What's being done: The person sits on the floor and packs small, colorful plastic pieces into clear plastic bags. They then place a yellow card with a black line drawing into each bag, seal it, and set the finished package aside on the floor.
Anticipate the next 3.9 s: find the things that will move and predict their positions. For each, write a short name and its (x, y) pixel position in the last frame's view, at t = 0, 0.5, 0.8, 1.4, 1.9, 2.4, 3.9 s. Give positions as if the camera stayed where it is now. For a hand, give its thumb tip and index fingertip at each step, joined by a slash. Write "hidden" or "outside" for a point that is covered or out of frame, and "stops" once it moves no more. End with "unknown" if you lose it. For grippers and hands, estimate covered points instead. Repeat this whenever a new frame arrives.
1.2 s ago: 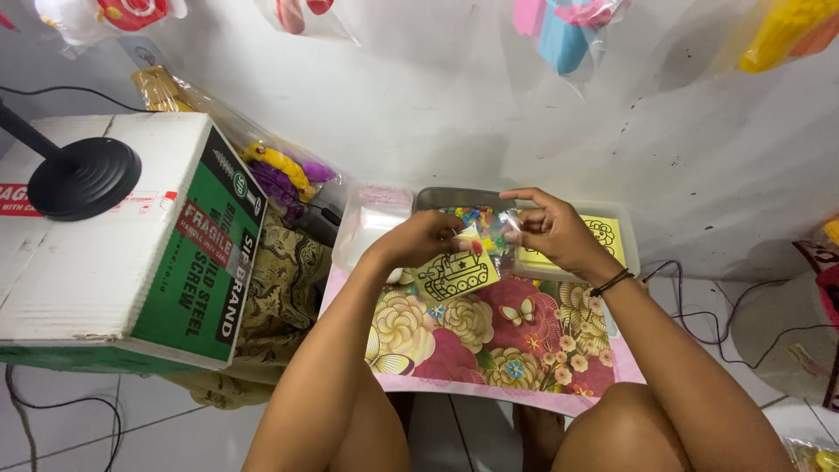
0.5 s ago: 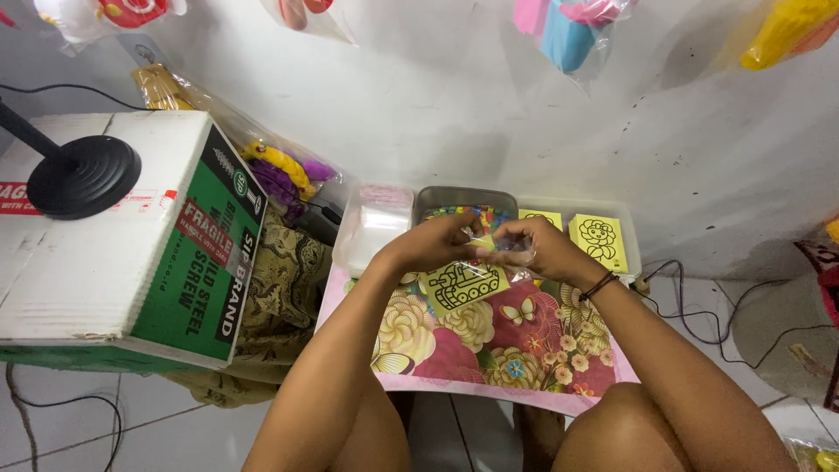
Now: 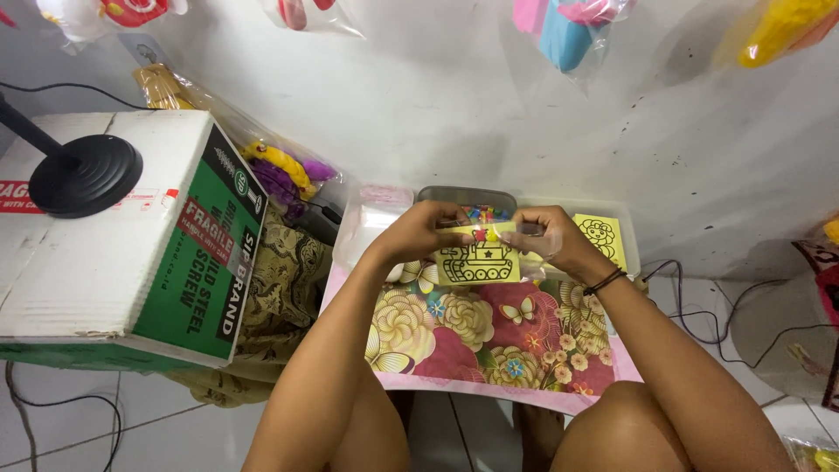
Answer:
clear plastic bag with yellow tank card and colorful pieces: (478, 256) (482, 259) (482, 259) (494, 263) (484, 235) (492, 237) (485, 252)
left hand: (468, 250)/(468, 237) (471, 249)/(472, 236) (470, 250)/(469, 238) (473, 262)/(476, 237) (466, 243)/(465, 220) (463, 208)/(450, 181) (448, 232)/(450, 222)
right hand: (503, 240)/(513, 243) (500, 240)/(498, 238) (497, 246)/(500, 241) (511, 219)/(504, 214) (510, 223)/(555, 149) (519, 222)/(523, 166) (511, 232)/(507, 224)

